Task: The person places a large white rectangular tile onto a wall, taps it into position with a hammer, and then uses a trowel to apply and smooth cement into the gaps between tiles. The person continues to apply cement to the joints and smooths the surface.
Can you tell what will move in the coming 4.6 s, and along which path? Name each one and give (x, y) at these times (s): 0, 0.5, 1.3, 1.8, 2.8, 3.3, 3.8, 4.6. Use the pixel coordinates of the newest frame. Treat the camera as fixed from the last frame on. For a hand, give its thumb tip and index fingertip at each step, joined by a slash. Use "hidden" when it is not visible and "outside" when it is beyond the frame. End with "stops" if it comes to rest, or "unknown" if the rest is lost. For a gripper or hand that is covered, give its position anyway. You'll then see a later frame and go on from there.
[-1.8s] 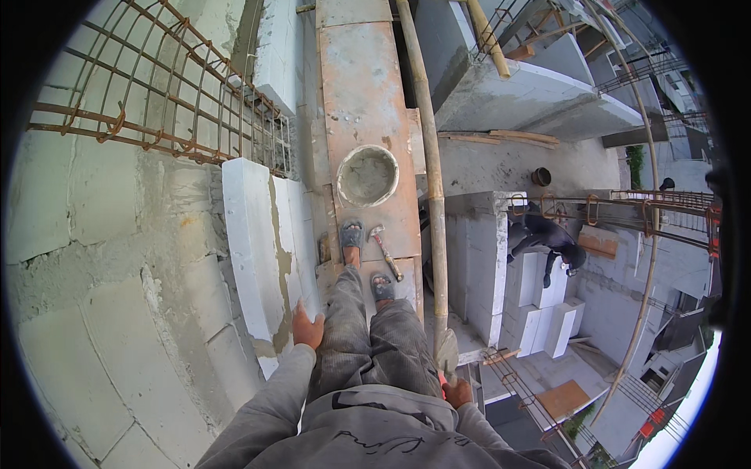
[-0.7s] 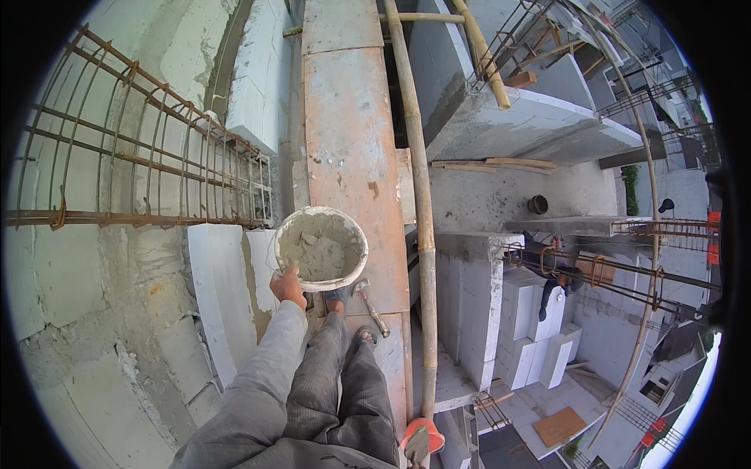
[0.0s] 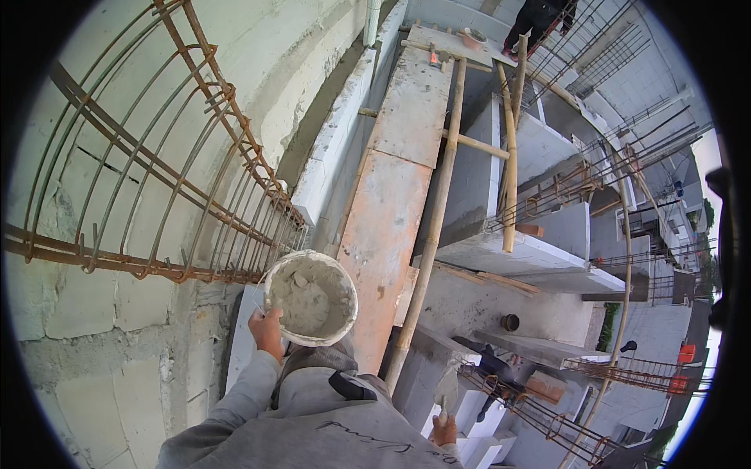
cement-coated mortar bucket: (311, 298) (314, 270) (382, 278) (382, 272) (388, 162) (396, 172) (419, 226) (427, 222)
wooden-handled trowel: (447, 393) (439, 236) (338, 153) (331, 212) (376, 168) (418, 168) (351, 173) (324, 194)
left hand: (278, 310)/(276, 301) (286, 302)/(279, 293) (373, 300)/(364, 302) (378, 297)/(371, 294) (377, 207)/(387, 199) (405, 210)/(404, 204) (439, 252)/(437, 245) (448, 232)/(443, 245)
right hand: (435, 418)/(441, 419) (445, 273)/(453, 264) (360, 161)/(356, 156) (357, 206)/(349, 199) (403, 146)/(382, 157) (443, 128)/(436, 140) (374, 153)/(369, 157) (353, 186)/(346, 184)

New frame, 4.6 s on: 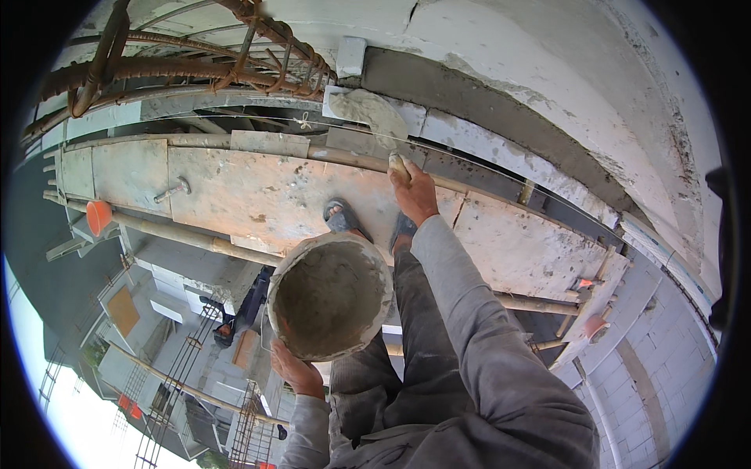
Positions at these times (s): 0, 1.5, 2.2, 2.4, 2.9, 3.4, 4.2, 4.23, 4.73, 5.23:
cement-coated mortar bucket: (330, 297) (352, 252) (389, 242) (366, 249) (330, 270) (323, 269) (340, 260) (344, 260) (431, 246) (434, 238)
wooden-handled trowel: (378, 120) (400, 237) (435, 245) (476, 164) (476, 155) (453, 150) (515, 173) (521, 181) (426, 261) (453, 262)
left hand: (292, 349)/(276, 338) (285, 273)/(301, 284) (322, 264)/(338, 260) (306, 276)/(319, 272) (273, 301)/(276, 295) (267, 303)/(268, 295) (280, 293)/(285, 285) (283, 290)/(289, 282) (372, 249)/(378, 271) (372, 244)/(382, 252)
right hand: (392, 173)/(401, 156) (440, 286)/(441, 260) (483, 290)/(476, 271) (498, 218)/(503, 200) (478, 190)/(469, 189) (438, 182)/(440, 178) (510, 206)/(507, 203) (512, 212)/(509, 209) (458, 294)/(457, 275) (494, 303)/(489, 281)

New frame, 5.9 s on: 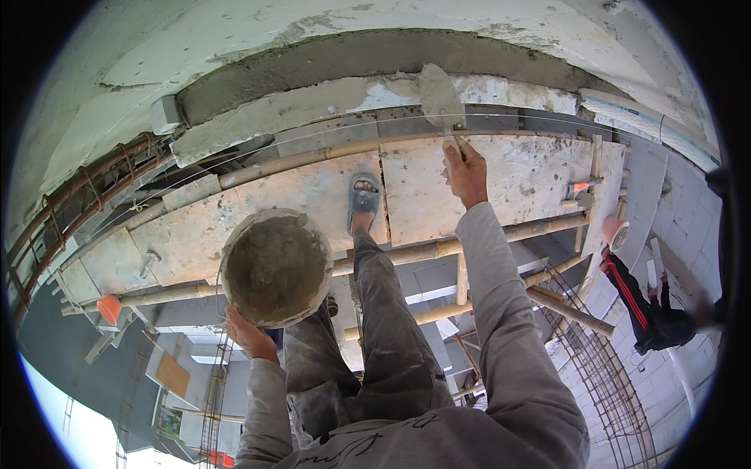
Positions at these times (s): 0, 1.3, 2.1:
cement-coated mortar bucket: (276, 267) (274, 281) (250, 303)
wooden-handled trowel: (444, 106) (340, 125) (207, 170)
left hand: (226, 307)/(232, 305) (225, 323)/(235, 314) (216, 349)/(226, 339)
right hand: (446, 144)/(447, 142) (347, 162)/(344, 166) (228, 207)/(232, 190)

